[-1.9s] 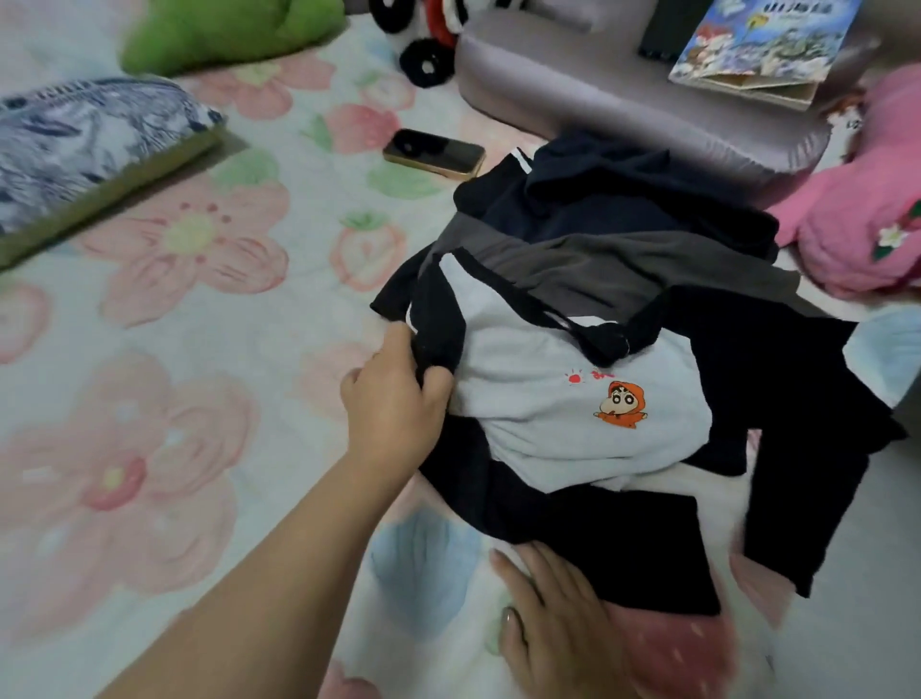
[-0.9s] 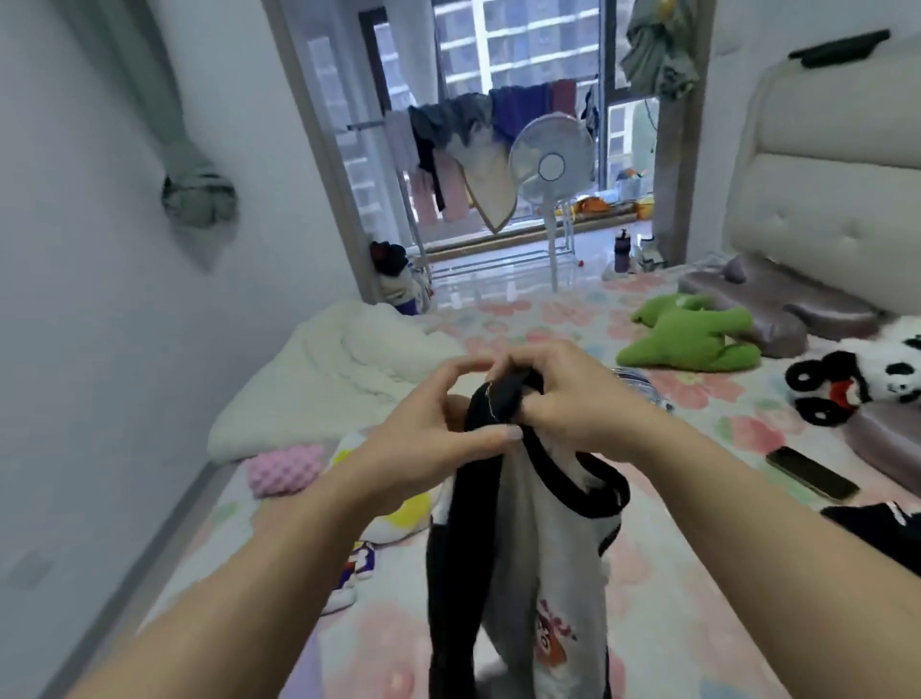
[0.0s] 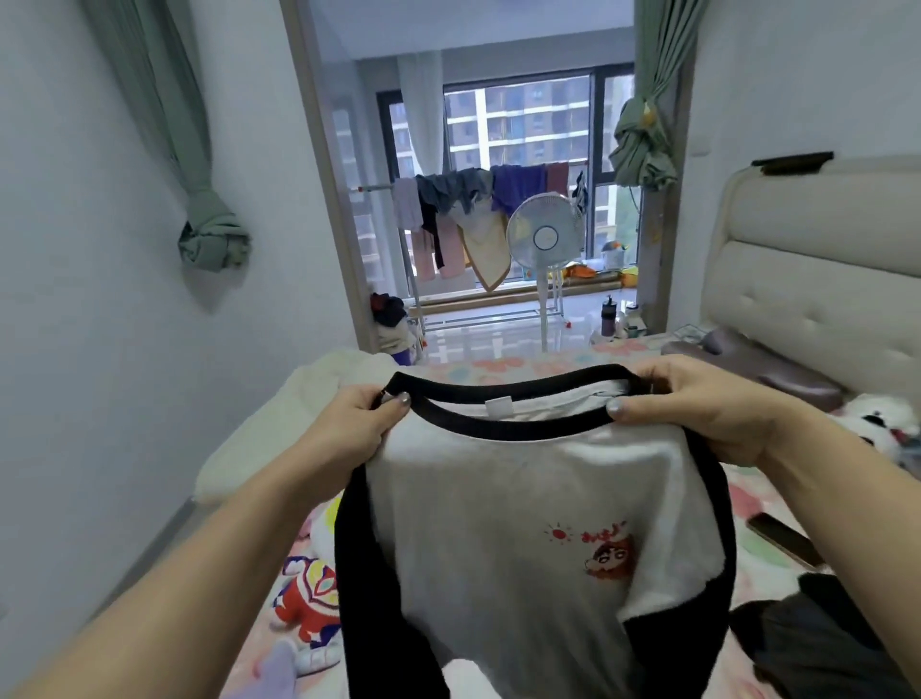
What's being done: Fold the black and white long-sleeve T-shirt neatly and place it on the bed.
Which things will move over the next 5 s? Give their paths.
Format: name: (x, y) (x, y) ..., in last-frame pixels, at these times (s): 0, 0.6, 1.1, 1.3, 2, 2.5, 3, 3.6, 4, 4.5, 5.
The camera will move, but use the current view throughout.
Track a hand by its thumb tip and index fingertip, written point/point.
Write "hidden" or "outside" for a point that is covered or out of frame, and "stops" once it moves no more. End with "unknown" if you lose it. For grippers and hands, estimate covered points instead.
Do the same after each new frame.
black and white long-sleeve T-shirt: (532, 562) (602, 553) (513, 549) (498, 548) (697, 587) (767, 589) (716, 582) (571, 559) (535, 586) (535, 595) (541, 560)
left hand: (407, 396)/(414, 412) (563, 431)/(582, 426) (456, 372)/(481, 381) (423, 363)/(440, 366) (574, 527)/(552, 473) (702, 626)/(717, 613) (542, 426)/(544, 433) (425, 385)/(437, 403) (352, 384)/(362, 390) (372, 392)/(386, 418) (370, 369)/(359, 399)
right hand: (603, 419)/(577, 411) (630, 404)/(603, 367) (577, 469)/(620, 463) (599, 454)/(586, 451) (621, 380)/(595, 379) (771, 356)/(740, 352) (797, 369)/(784, 361) (792, 386)/(751, 375) (767, 421)/(737, 404) (751, 430)/(737, 430) (764, 356)/(773, 373)

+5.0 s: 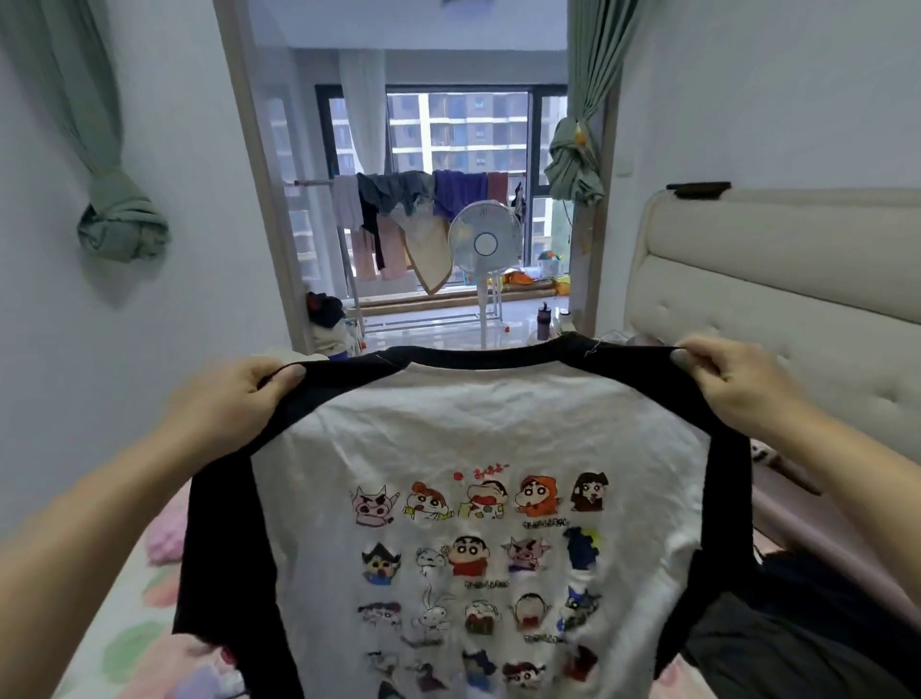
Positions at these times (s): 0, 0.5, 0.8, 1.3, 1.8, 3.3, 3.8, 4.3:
black and white long-sleeve T-shirt: (475, 548) (503, 551) (497, 541) (476, 681) (469, 655) outside outside outside
left hand: (305, 364)/(292, 396) (346, 439)/(326, 404) (306, 421)/(283, 434) (317, 579)/(287, 594) (340, 593)/(333, 602) outside outside outside
right hand: (670, 354)/(677, 369) (669, 407)/(712, 419) (696, 388)/(716, 405) (655, 505)/(687, 532) (570, 561)/(591, 571) outside outside outside

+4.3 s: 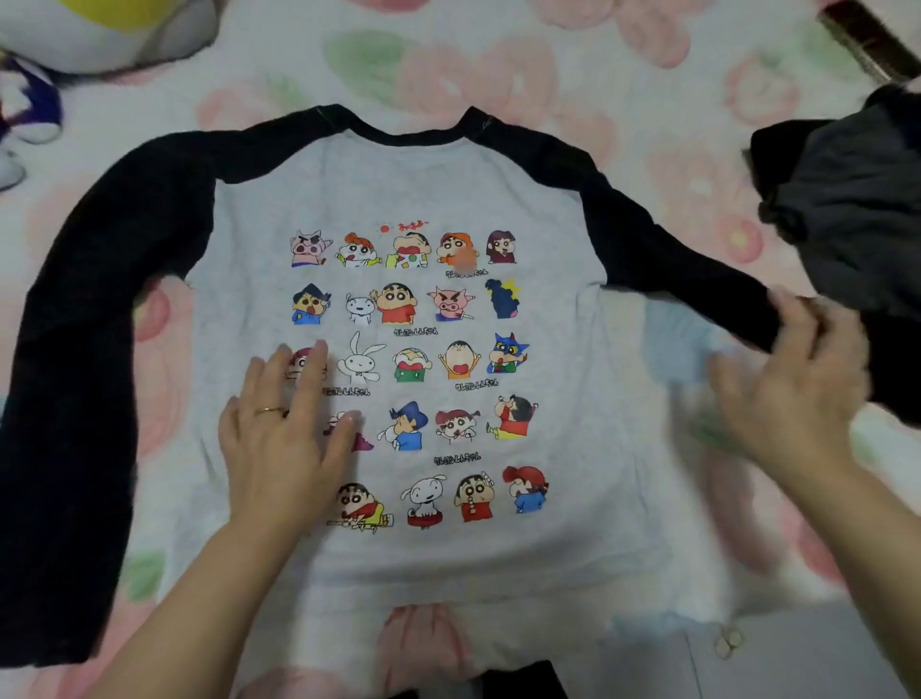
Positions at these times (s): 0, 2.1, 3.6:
black and white long-sleeve T-shirt: (403, 353) (369, 301) (191, 262)
left hand: (354, 412)/(319, 351) outside outside
right hand: (737, 351)/(806, 294) (329, 268)/(356, 231) (73, 251)/(64, 201)

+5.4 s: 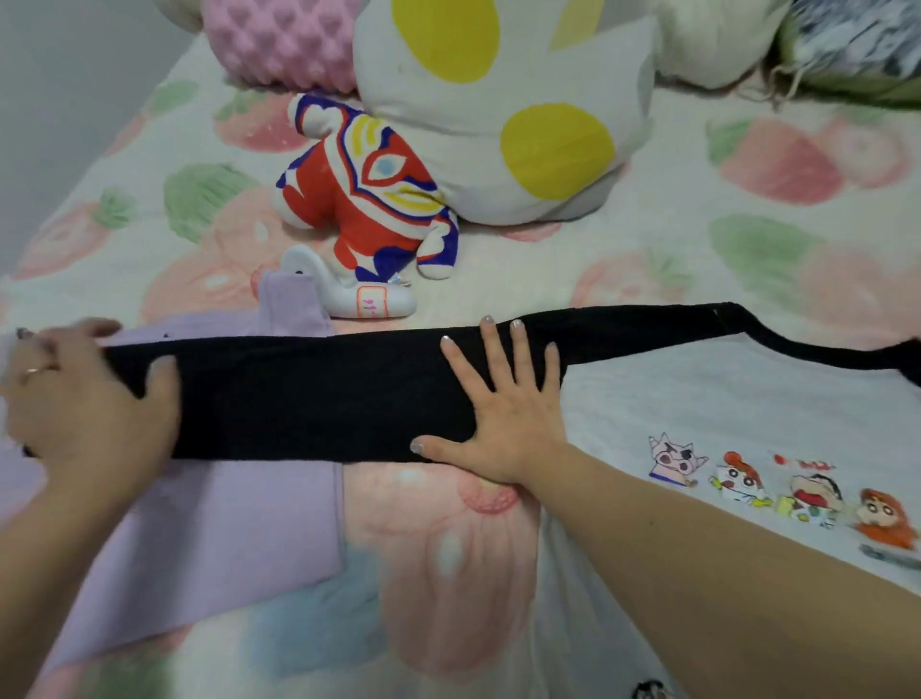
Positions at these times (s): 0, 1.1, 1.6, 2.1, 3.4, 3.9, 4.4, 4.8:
black and white long-sleeve T-shirt: (705, 476) (768, 507) (867, 564) outside (714, 465) (864, 540) (762, 563) (731, 549)
left hand: (177, 352)/(132, 321) outside outside outside outside outside (829, 400)/(875, 358) (627, 360)/(586, 330)
right hand: (410, 436)/(442, 330) outside outside unknown

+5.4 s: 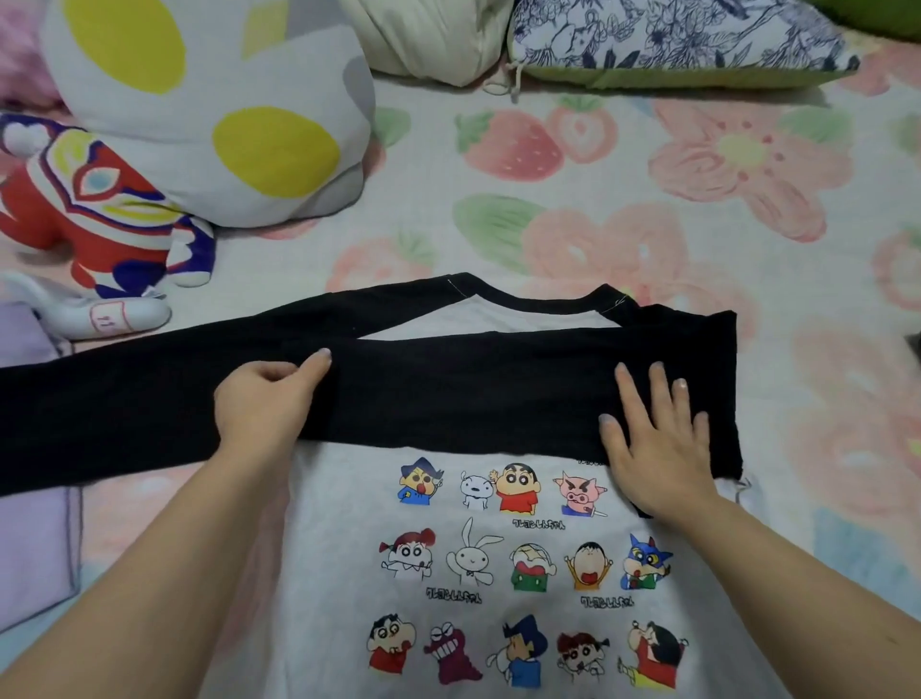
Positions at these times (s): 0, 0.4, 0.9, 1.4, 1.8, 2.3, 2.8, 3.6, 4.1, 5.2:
black and white long-sleeve T-shirt: (497, 490) (506, 489) (507, 488) (503, 479) (503, 479) (503, 479) (437, 427) (395, 413) (493, 450) (497, 476)
left hand: (326, 346)/(311, 366) (327, 375)/(283, 387) (324, 385)/(324, 305) (282, 349)/(258, 294) (433, 375)/(409, 321) (424, 399)/(380, 317) outside outside (412, 475)/(440, 396) (284, 425)/(323, 362)
right hand: (605, 410)/(624, 358) (603, 413)/(625, 362) (597, 416)/(617, 357) (591, 385)/(613, 332) (561, 379)/(591, 324) (568, 380)/(592, 326) (268, 384)/(275, 333) (261, 392)/(296, 321) (544, 350)/(537, 342) (718, 408)/(712, 373)

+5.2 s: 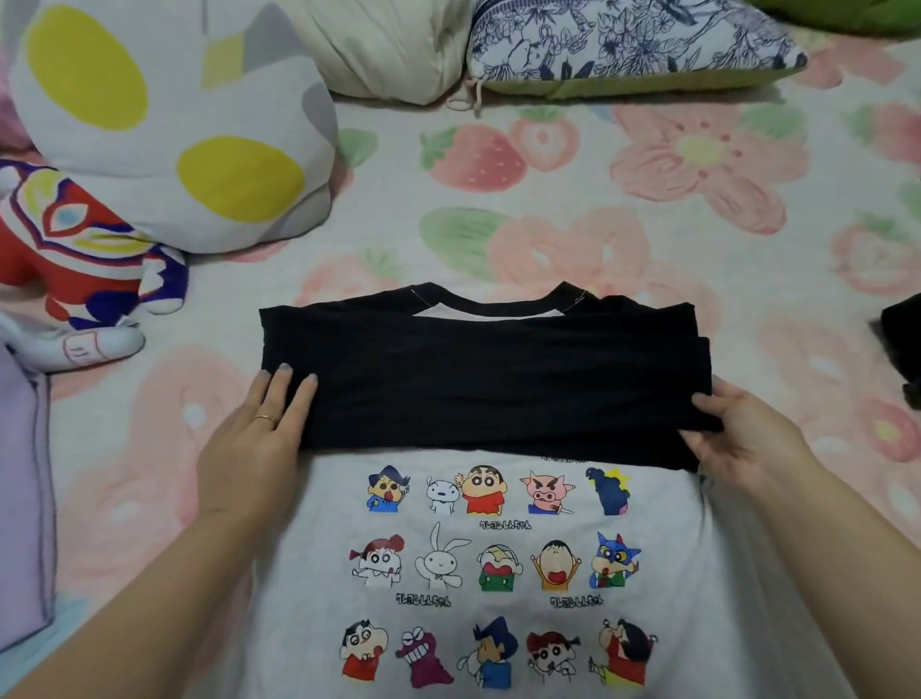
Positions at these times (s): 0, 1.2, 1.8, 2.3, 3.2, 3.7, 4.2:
black and white long-sleeve T-shirt: (482, 483) (493, 514) (493, 514) (496, 532) (486, 394) (520, 653) (516, 635)
left hand: (257, 444)/(294, 380) (430, 532)/(411, 466) outside/(256, 685) outside (306, 451)/(271, 448) outside (371, 539)/(362, 496)
right hand: (686, 402)/(676, 368) (559, 502)/(554, 446) outside/(764, 681) outside/(821, 678) (676, 413)/(690, 418) outside (639, 523)/(640, 486)

